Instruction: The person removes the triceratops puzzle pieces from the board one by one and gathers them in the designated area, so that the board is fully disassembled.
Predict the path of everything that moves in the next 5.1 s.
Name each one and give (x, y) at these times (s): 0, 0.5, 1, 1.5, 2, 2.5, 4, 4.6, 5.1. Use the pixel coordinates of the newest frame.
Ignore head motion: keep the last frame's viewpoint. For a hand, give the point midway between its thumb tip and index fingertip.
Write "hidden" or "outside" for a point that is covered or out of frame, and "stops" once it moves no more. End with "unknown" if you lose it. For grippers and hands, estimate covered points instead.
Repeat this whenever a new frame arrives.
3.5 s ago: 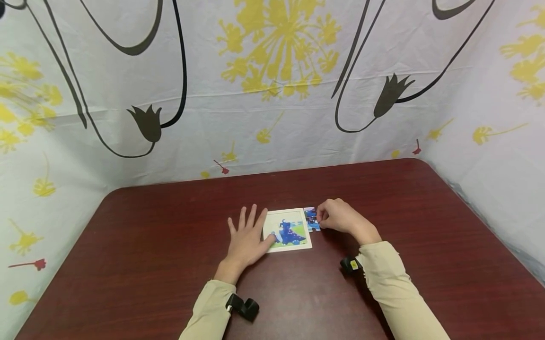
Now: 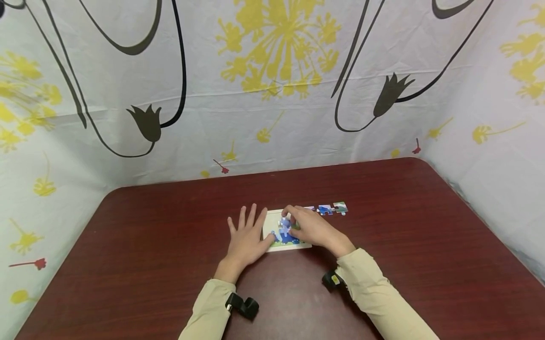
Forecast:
dark blue center puzzle piece: (285, 225) (286, 224) (285, 225) (285, 225) (285, 225) (286, 224) (328, 217) (328, 226) (330, 226)
right hand: (290, 225) (291, 225) (291, 225) (291, 224) (290, 224) (293, 220) (336, 218) (338, 225) (338, 224)

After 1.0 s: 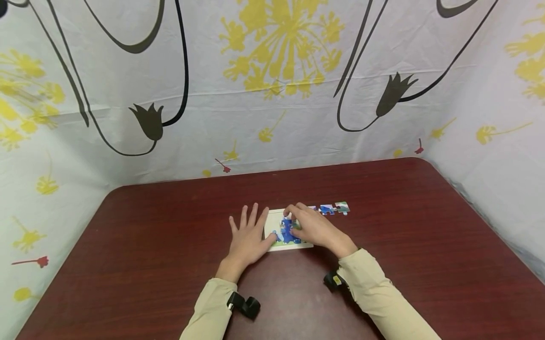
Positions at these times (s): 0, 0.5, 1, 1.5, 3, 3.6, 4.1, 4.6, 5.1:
dark blue center puzzle piece: (287, 225) (287, 225) (287, 225) (288, 224) (330, 217) (330, 226) stops
right hand: (292, 224) (292, 224) (291, 224) (295, 219) (338, 218) (340, 225) stops

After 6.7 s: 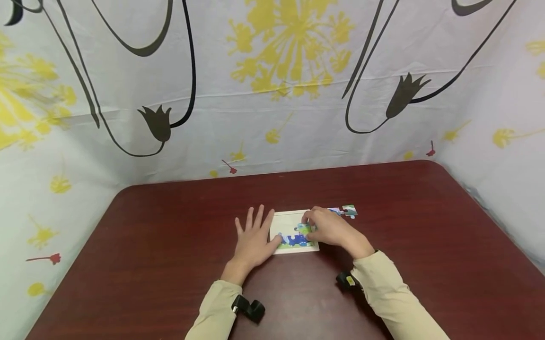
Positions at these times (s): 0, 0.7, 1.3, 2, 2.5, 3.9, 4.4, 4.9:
green and light-blue edge puzzle piece: (304, 229) (304, 228) (305, 228) (306, 228) (320, 210) (356, 222) stops
right hand: (310, 231) (311, 229) (313, 228) (314, 228) (330, 212) (364, 223) stops

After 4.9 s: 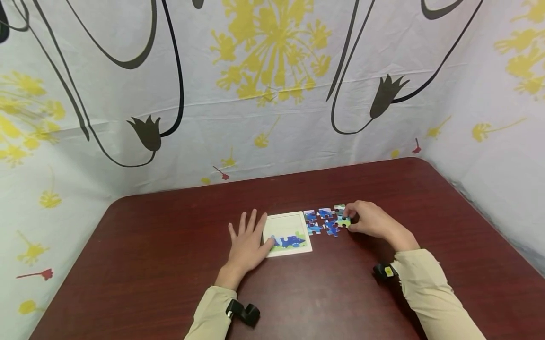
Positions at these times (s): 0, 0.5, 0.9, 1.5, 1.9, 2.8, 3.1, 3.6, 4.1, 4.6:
right hand: (351, 223) (349, 223) (352, 223) (355, 224) (342, 219) (284, 245) (283, 244) (283, 243) (283, 244) (280, 240)

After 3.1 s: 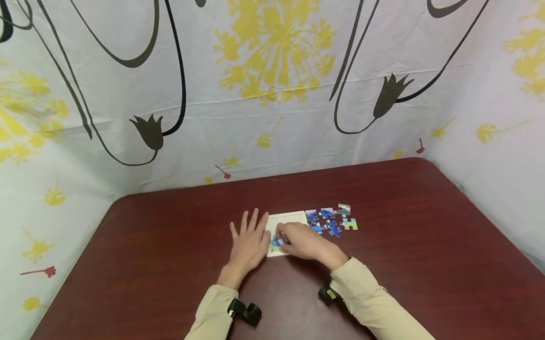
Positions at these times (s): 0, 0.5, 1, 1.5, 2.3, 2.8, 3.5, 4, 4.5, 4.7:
blue and green corner puzzle piece: (276, 244) (275, 244) (275, 244) (274, 244) (282, 232) (315, 235) (319, 248) stops
right hand: (284, 244) (285, 243) (285, 244) (282, 241) (291, 229) (324, 233) (327, 244) (327, 244) (326, 241) (324, 239)

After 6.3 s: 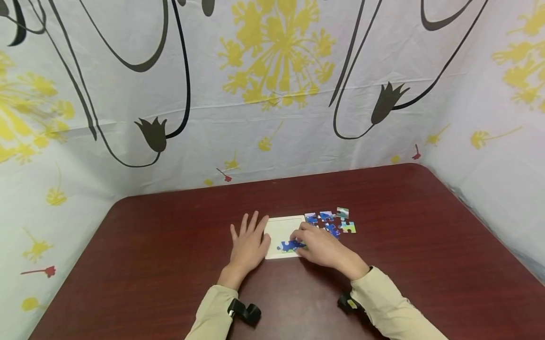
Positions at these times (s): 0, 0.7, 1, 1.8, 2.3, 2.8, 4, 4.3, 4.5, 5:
dark blue puzzle piece with green edge: (288, 246) (287, 248) (287, 247) (288, 247) (287, 248) (288, 247) (288, 247) (286, 248) (286, 249) (320, 220)
right hand: (298, 246) (300, 246) (299, 245) (299, 245) (298, 245) (298, 246) (299, 247) (296, 245) (295, 242) (331, 218)

